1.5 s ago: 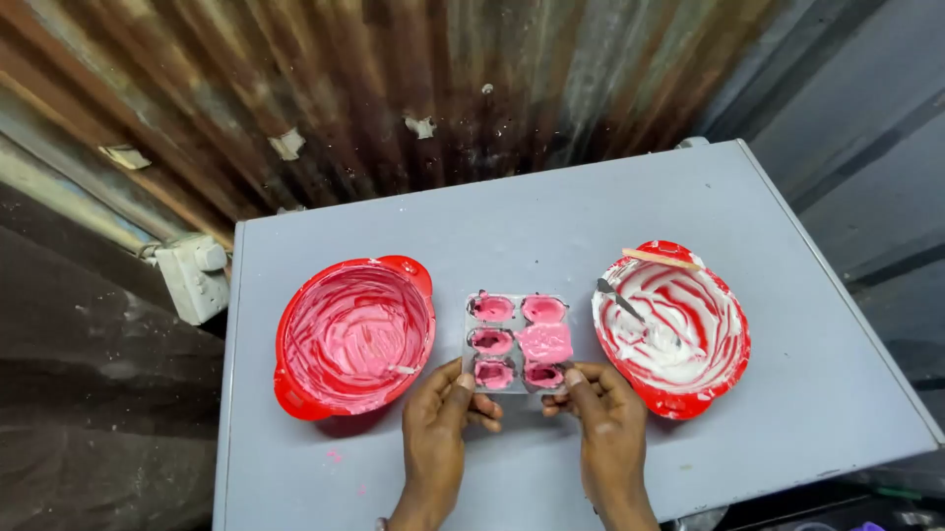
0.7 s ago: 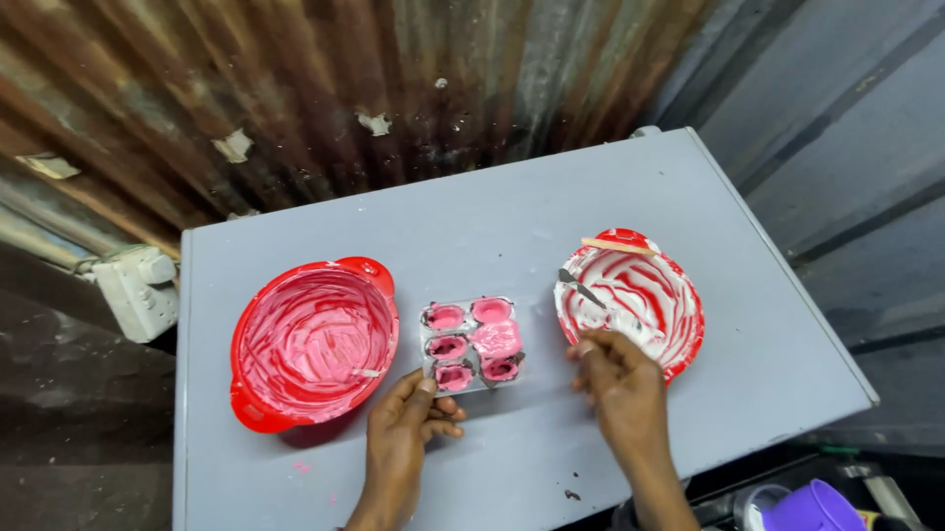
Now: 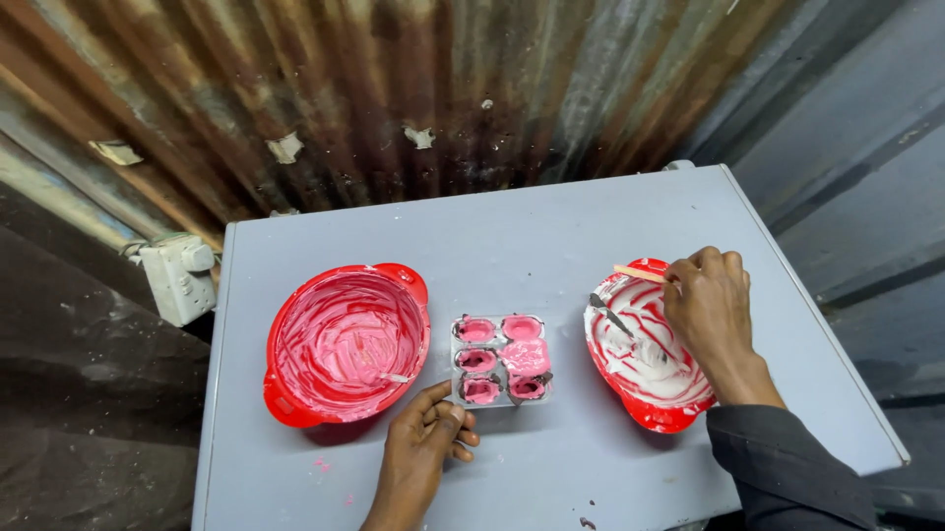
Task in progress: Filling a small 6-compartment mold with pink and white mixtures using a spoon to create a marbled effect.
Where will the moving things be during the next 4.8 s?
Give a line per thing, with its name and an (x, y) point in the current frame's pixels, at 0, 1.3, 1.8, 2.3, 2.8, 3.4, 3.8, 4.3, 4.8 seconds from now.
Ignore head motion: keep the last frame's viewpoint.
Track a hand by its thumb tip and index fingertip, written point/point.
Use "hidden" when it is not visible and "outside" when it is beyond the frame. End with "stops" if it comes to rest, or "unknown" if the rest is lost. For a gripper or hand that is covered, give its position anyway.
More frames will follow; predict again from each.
wooden popsicle stick: (647, 274) (553, 362) (532, 373) (520, 377) (520, 383) (489, 373) stops
left hand: (458, 408)/(455, 384) (459, 409)/(459, 387) (465, 412)/(462, 391) (471, 417)/(466, 395) (469, 414)/(464, 394) (470, 415)/(464, 394) (463, 416)/(462, 387) (471, 416)/(474, 390) (488, 429)/(482, 401)
right hand: (675, 281)/(671, 272) (574, 390)/(571, 387) (550, 399)/(548, 401) (539, 413)/(538, 411) (539, 421)/(540, 422) (526, 404)/(523, 398) (528, 375)/(522, 371) (524, 383)/(516, 382) (499, 393)/(488, 390)

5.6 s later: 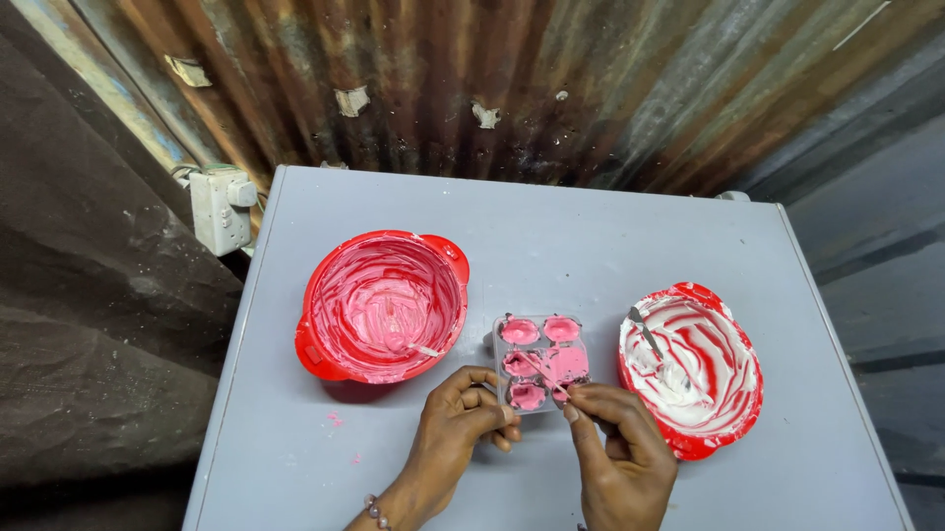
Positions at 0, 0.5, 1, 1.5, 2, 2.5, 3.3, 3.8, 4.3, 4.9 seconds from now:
wooden popsicle stick: (542, 372) (575, 371) (547, 344) hidden hidden hidden hidden hidden hidden hidden
metal spoon: (648, 336) (648, 336) (648, 336) (648, 336) (648, 325) (687, 355) (754, 407) (690, 461) (664, 435) (647, 434)
red bowl of white mixture: (690, 369) (690, 369) (690, 369) (690, 369) (690, 369) (686, 365) (700, 391) (701, 394) (692, 395) (693, 395)
left hand: (512, 413)/(503, 385) (503, 401)/(495, 377) (436, 400)/(445, 401) (424, 408)/(435, 407) (544, 468)/(552, 461) (667, 443)/(652, 441) (634, 445)/(623, 435) (636, 454)/(644, 442) (631, 458)/(641, 436) (634, 462)/(639, 448)
right hand: (570, 406)/(572, 401) (610, 404)/(614, 394) (584, 368)/(591, 362) (449, 330)/(456, 335) (654, 339)/(650, 328) (685, 335)/(690, 347) (792, 447)/(767, 408) (725, 511)/(704, 484) (684, 486)/(674, 471) (664, 473)/(655, 465)

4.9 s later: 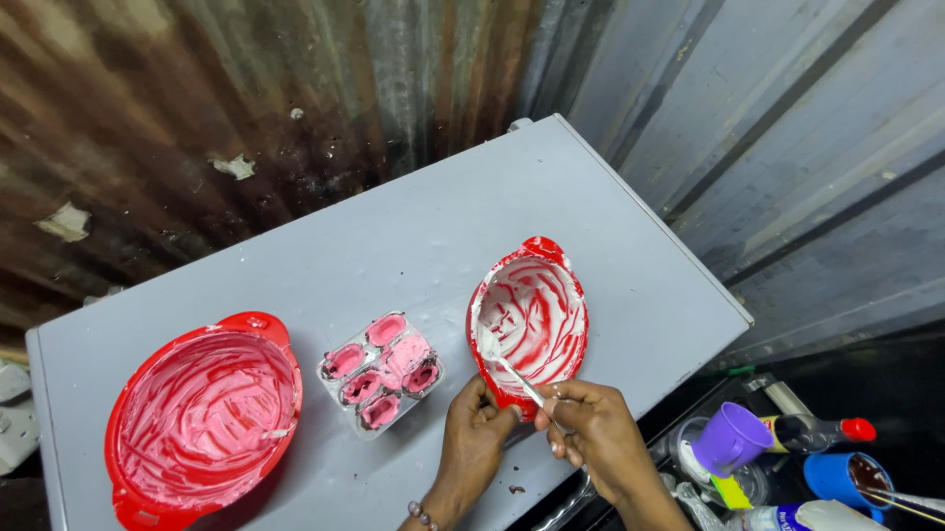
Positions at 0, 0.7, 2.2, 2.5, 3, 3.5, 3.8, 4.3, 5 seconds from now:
metal spoon: (517, 378) (605, 332) (594, 304) (597, 334) (582, 306) (485, 354) (472, 367) (451, 377) (463, 381)
red bowl of white mixture: (527, 326) (532, 335) (558, 365) (552, 358) (556, 364) (546, 349) stops
left hand: (519, 409)/(517, 394) (522, 420)/(500, 435) (525, 436)/(510, 434) (523, 432)/(507, 431) (523, 419)/(504, 417) (451, 428)/(457, 424) (378, 431)/(387, 439) (356, 421)/(366, 426) (352, 410)/(358, 415)
right hand: (543, 404)/(536, 400) (647, 355)/(631, 346) (645, 305)/(624, 305) (646, 334)/(631, 339) (631, 314)/(616, 311) (541, 366)/(525, 359) (529, 380)/(515, 368) (515, 390)/(499, 378) (522, 398)/(506, 384)

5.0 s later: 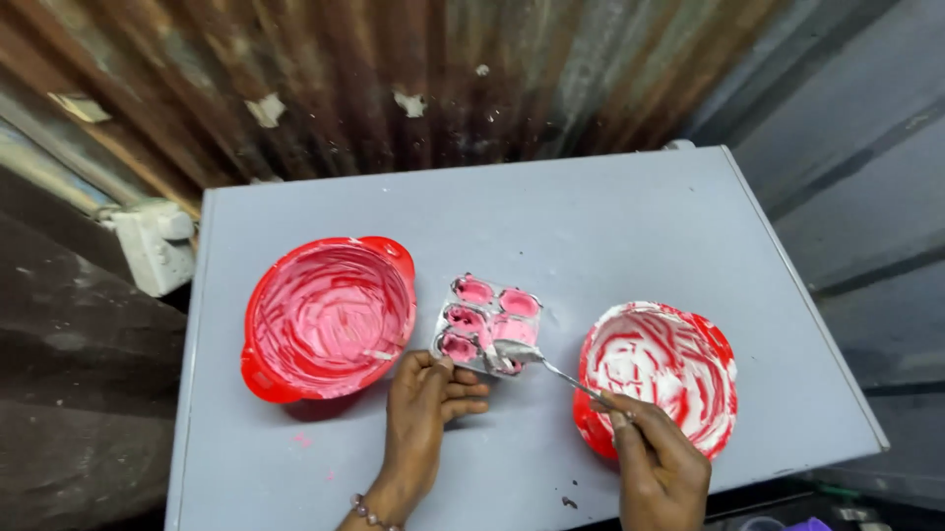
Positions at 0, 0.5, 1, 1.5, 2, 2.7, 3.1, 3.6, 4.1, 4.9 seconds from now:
metal spoon: (564, 376) (559, 370) (662, 383) (703, 420) (725, 400) (700, 363) (696, 418) (684, 411) (665, 420) (653, 438)
left hand: (443, 361)/(445, 368) (529, 422)/(533, 425) (579, 421)/(568, 416) (586, 428)/(578, 416) (587, 421)/(579, 402) (581, 413)/(592, 375) (587, 420)/(582, 386) (591, 429)/(587, 394) (589, 426)/(588, 395) (587, 430)/(589, 402)
right hand: (619, 416)/(606, 396) (613, 409)/(603, 389) (729, 430)/(711, 409) (749, 430)/(743, 436) (770, 412)/(765, 412) (750, 379)/(737, 369) (728, 451)/(724, 436) (706, 444)/(701, 429) (697, 457)/(690, 440) (689, 476)/(683, 454)

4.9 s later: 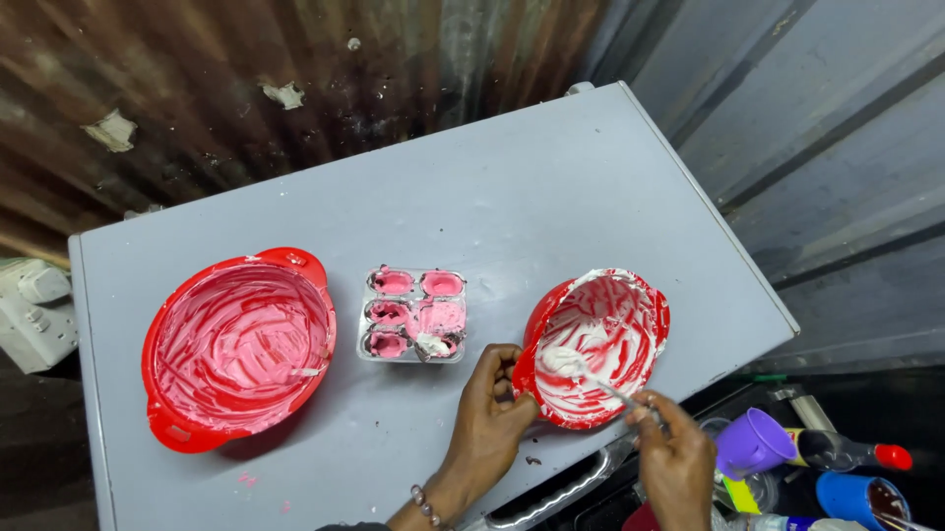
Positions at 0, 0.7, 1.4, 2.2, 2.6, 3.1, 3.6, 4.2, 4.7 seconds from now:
metal spoon: (604, 385) (560, 354) (433, 328) (425, 325) (436, 327) (446, 323) (429, 335) (296, 331) (171, 355)
red bowl of white mixture: (592, 348) (569, 340) (564, 351) stops
left hand: (534, 397)/(532, 369) (522, 390)/(513, 359) (396, 428)/(409, 414) (390, 425)/(406, 415) (393, 431)/(408, 420) (397, 442)/(411, 426) (443, 400)/(457, 371) (313, 382)/(337, 386) (158, 411)/(206, 407)
right hand: (641, 412)/(633, 393) (589, 410)/(587, 380) (494, 357)/(475, 344) (489, 348)/(464, 336) (491, 356)/(474, 341) (497, 360)/(487, 341) (476, 376)/(468, 353) (391, 395)/(391, 379) (329, 356)/(311, 349)

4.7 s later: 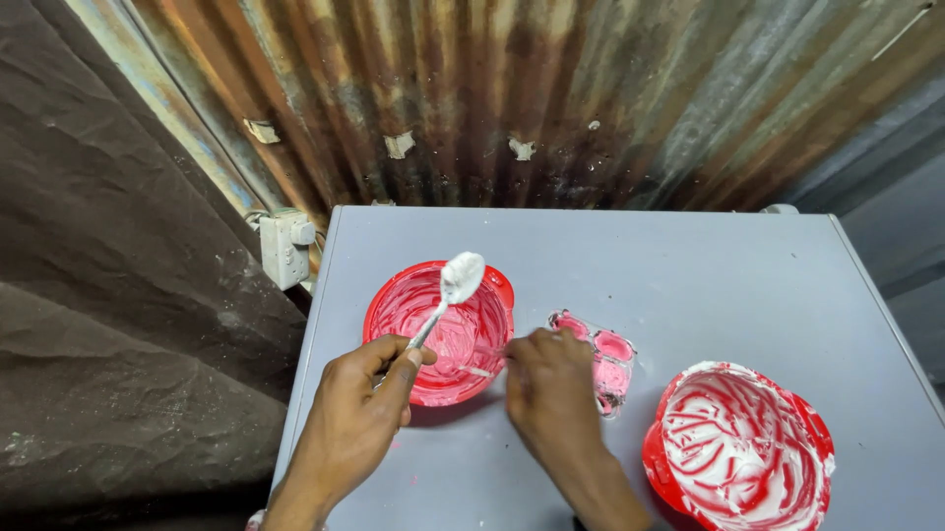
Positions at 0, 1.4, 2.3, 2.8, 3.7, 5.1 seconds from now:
wooden popsicle stick: hidden (598, 345) (603, 343) (599, 341) (605, 346) (625, 355)
metal spoon: (433, 319) (550, 335) (533, 324) (540, 326) (545, 332) (537, 333)
left hand: (415, 355)/(436, 367) (506, 324)/(488, 323) (487, 321)/(469, 325) (491, 325)/(471, 326) (501, 328)/(477, 337) (516, 326)/(517, 331)
right hand: (514, 367)/(502, 356) (637, 338)/(630, 337) (652, 349)/(647, 349) (653, 341)/(641, 340) (653, 344)/(644, 345) (678, 359)/(667, 353)

